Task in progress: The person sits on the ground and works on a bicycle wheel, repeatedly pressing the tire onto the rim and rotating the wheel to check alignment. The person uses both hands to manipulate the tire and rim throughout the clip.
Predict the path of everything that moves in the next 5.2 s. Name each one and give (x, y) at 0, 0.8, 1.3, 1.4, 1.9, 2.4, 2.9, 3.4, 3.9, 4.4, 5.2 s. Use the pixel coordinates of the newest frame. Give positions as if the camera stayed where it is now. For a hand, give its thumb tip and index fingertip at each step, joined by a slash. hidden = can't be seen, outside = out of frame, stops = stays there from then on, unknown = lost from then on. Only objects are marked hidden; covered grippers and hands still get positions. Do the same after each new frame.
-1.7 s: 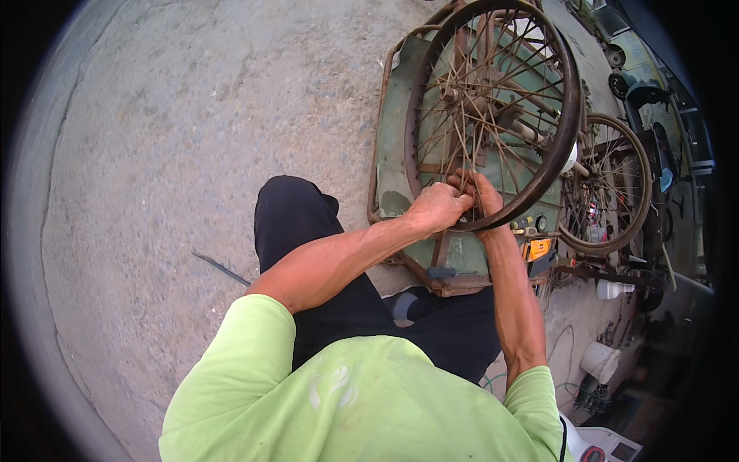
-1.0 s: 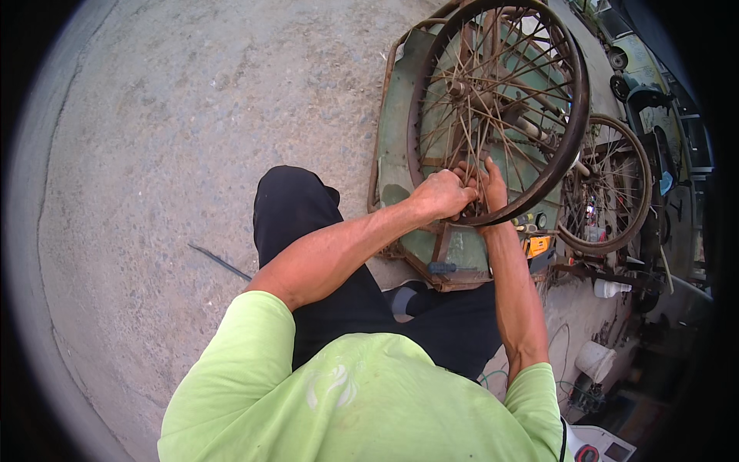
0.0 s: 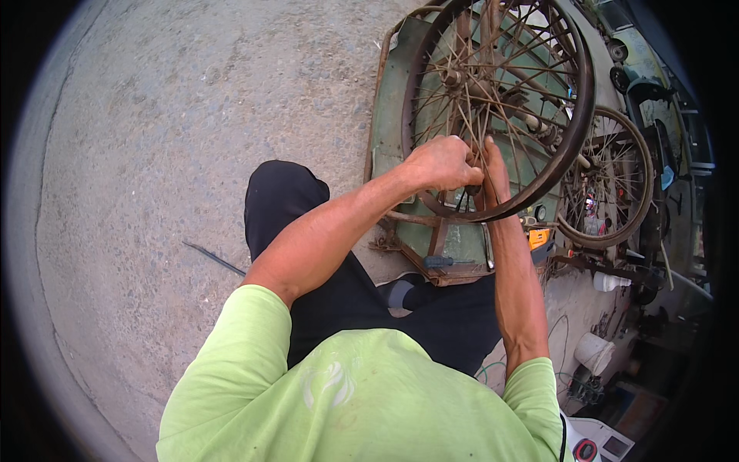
small round spoke wrench: (472, 187) (454, 198) (458, 199) (460, 200) (467, 202) (475, 202) (481, 199) (471, 199) (454, 196) stops
left hand: (474, 177)/(461, 175) (459, 189)/(459, 185) (472, 187)/(458, 190) (474, 188)/(459, 190) (478, 192)/(473, 197) (486, 196)/(479, 190) (489, 192)/(485, 183) (481, 194)/(470, 192) (460, 198)/(444, 187) (451, 196)/(438, 188) (450, 198)/(445, 197)
right hand: (490, 138)/(463, 143) (558, 58)/(570, 43) (548, 60)/(560, 49) (551, 57)/(560, 47) (551, 43)/(556, 37) (546, 23)/(553, 24) (544, 22)/(550, 22) (548, 41)/(555, 38) (538, 84)/(551, 79) (601, 121)/(593, 104) (471, 147)/(436, 148)

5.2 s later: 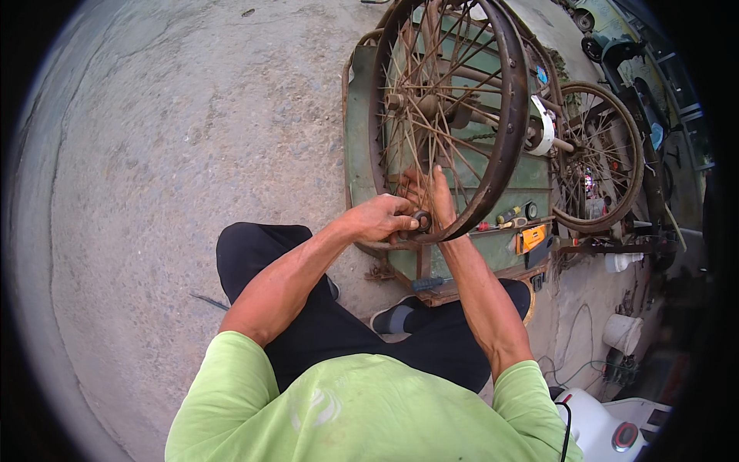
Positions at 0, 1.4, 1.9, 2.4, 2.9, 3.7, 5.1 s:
small round spoke wrench: (421, 222) (424, 219) (428, 220) (430, 218) (437, 217) (427, 215) (420, 221)
left hand: (419, 223)/(417, 222) (427, 224)/(415, 228) (432, 226)/(418, 208) (442, 223)/(445, 216) (451, 220)/(450, 212) (435, 217)/(419, 220) (421, 208)/(413, 220)
right hand: (437, 165)/(406, 173) (440, 170)/(416, 186) (438, 172)/(417, 185) (462, 193)/(440, 194) (465, 194)/(441, 194) (452, 197)/(433, 198) (449, 202)/(435, 199)

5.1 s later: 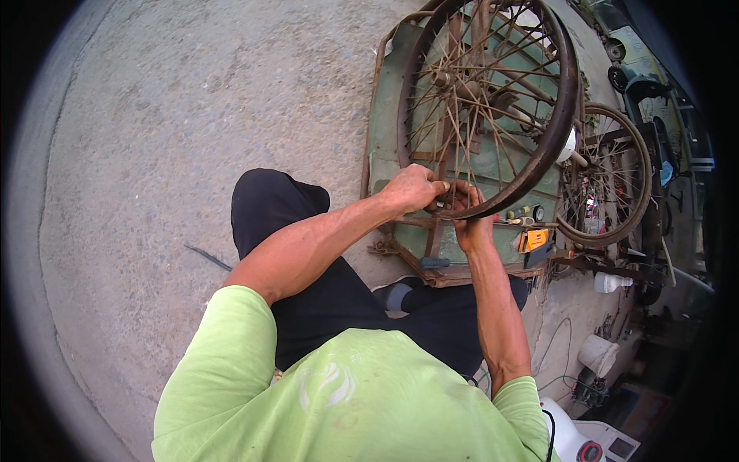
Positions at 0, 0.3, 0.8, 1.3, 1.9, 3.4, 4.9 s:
left hand: (447, 186)/(435, 196) (444, 183)/(432, 195) (447, 186)/(435, 198) (447, 194)/(434, 193) (447, 196)/(446, 178) (455, 196)/(446, 182) (462, 201)/(455, 194)
right hand: (472, 185)/(457, 181) (471, 185)/(457, 181) (471, 187)/(456, 181) (472, 186)/(456, 181) (470, 186)/(458, 180) (469, 179)/(453, 175) (466, 158)/(439, 159)

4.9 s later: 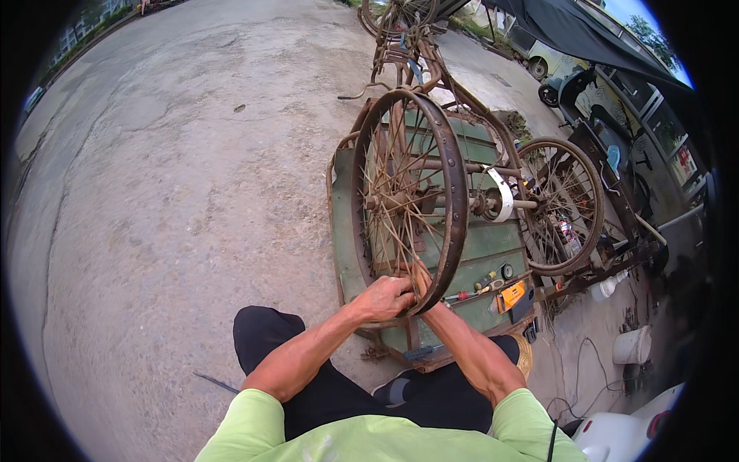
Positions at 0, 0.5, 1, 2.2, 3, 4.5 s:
right hand: (416, 257)/(394, 265) (418, 257)/(404, 266) (413, 269)/(398, 274) (414, 254)/(393, 266) (415, 252)/(387, 268) (452, 256)/(427, 250)

